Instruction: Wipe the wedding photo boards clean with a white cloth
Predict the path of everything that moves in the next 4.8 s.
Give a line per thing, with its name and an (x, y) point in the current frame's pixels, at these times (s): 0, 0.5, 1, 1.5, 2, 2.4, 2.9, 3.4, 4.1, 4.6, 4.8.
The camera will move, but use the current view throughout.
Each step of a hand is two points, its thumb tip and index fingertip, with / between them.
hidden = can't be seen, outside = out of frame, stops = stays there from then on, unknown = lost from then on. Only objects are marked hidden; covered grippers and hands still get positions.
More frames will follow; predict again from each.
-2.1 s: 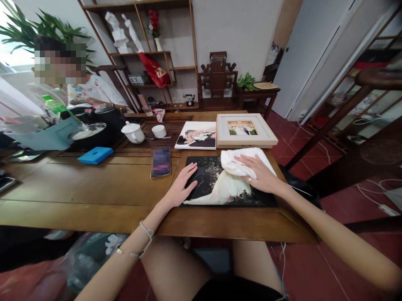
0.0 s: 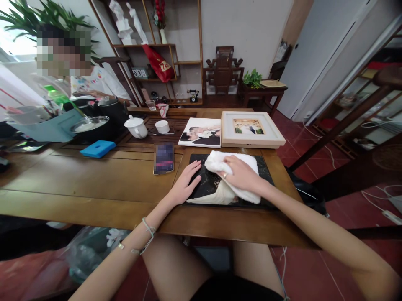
white cloth: (233, 172) (219, 159) (231, 184) (229, 166) (236, 162) (224, 201) (238, 167) (246, 161) (246, 163) (233, 204) (243, 171)
right hand: (219, 171)/(219, 167) (206, 159)/(206, 154) (229, 208)/(215, 185) (220, 184)/(215, 168) (228, 174)/(222, 162) (226, 230)/(207, 205) (233, 185)/(222, 167) (243, 174)/(232, 159) (247, 177)/(233, 162) (248, 232)/(219, 211) (250, 189)/(229, 172)

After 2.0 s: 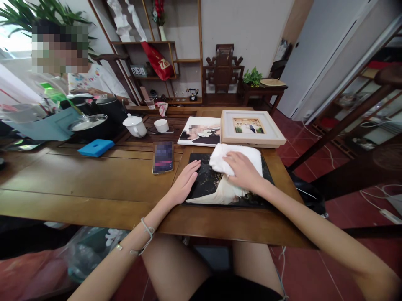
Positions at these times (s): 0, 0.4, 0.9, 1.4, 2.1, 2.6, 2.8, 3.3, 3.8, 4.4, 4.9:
white cloth: (236, 161) (224, 201) (238, 167) (246, 161) (246, 162) (233, 204) (243, 170) (254, 214) (262, 160) (248, 159) (225, 190)
right hand: (228, 174)/(222, 162) (226, 231)/(207, 205) (233, 185)/(222, 167) (243, 174)/(232, 159) (247, 177)/(233, 161) (248, 233)/(219, 212) (250, 189)/(229, 172) (273, 239)/(239, 220) (259, 170)/(252, 156) (246, 171)/(235, 157) (238, 212)/(212, 193)

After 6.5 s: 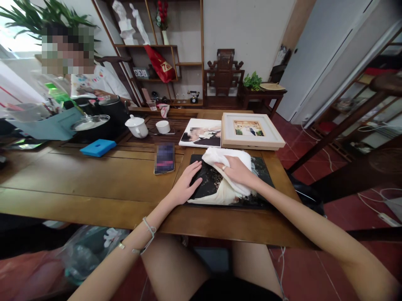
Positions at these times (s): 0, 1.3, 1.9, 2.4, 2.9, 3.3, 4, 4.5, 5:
white cloth: (229, 167) (237, 168) (232, 180) (230, 193) (255, 168) (231, 186) (238, 181) (248, 203) (254, 161)
right hand: (216, 162)/(214, 161) (238, 185)/(223, 168) (243, 201)/(220, 184) (246, 216)/(216, 198) (257, 185)/(241, 167) (247, 206)/(220, 191) (243, 199)/(226, 181) (258, 231)/(232, 202) (250, 172)/(244, 159)

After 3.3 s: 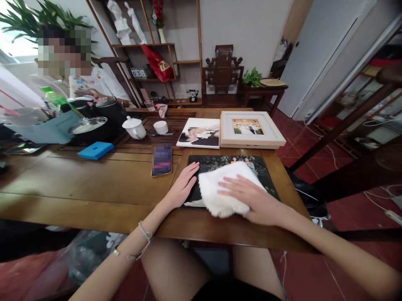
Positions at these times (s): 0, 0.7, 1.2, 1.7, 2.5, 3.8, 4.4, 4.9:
white cloth: (229, 188) (236, 182) (247, 206) (253, 161) (243, 166) (239, 161) (230, 171) (213, 204)
right hand: (246, 209)/(218, 194) (241, 201)/(224, 182) (257, 235)/(231, 205) (249, 173)/(243, 159) (243, 183)/(228, 167) (233, 172)/(227, 159) (226, 188)/(218, 172) (207, 236)/(194, 206)

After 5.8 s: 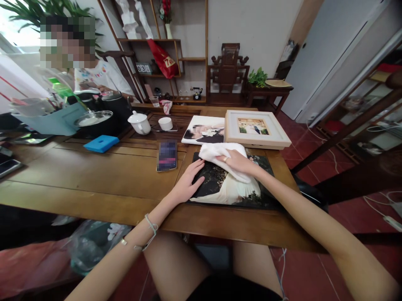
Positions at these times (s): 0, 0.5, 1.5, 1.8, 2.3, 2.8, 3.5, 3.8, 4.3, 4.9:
white cloth: (225, 159) (227, 193) (257, 158) (234, 190) (263, 159) (246, 186) (242, 160) (237, 183) (239, 173) (227, 181)
right hand: (217, 155)/(214, 154) (231, 216)/(209, 195) (248, 166)/(243, 153) (244, 209)/(220, 185) (256, 168)/(249, 154) (256, 211)/(232, 187) (237, 176)/(227, 159) (248, 206)/(224, 187) (237, 194)/(222, 174) (221, 205)/(210, 182)

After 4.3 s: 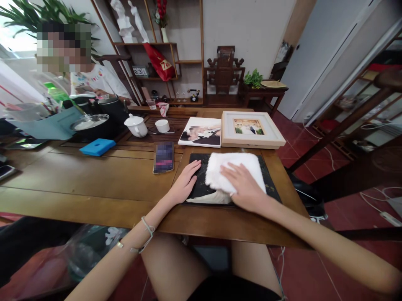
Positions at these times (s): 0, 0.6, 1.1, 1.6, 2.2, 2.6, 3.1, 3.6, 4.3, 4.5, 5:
white cloth: (235, 173) (223, 182) (235, 166) (214, 157) (220, 178) (229, 159) (232, 167) (223, 185) (225, 193) (233, 165) (223, 190)
left hand: (197, 176)/(204, 165) (198, 173)/(204, 165) (201, 177)/(204, 164) (200, 178)/(204, 165) (192, 173)/(191, 159) (195, 173)/(197, 164) (195, 174)/(197, 165) (196, 178)/(200, 166) stops
right hand: (234, 194)/(219, 174) (218, 205)/(207, 183) (225, 165)/(220, 164) (205, 156)/(203, 157) (220, 199)/(204, 183) (223, 169)/(217, 156) (231, 188)/(217, 172) (227, 207)/(208, 188) (230, 218)/(209, 198) (231, 181)/(218, 165) (227, 214)/(205, 194)

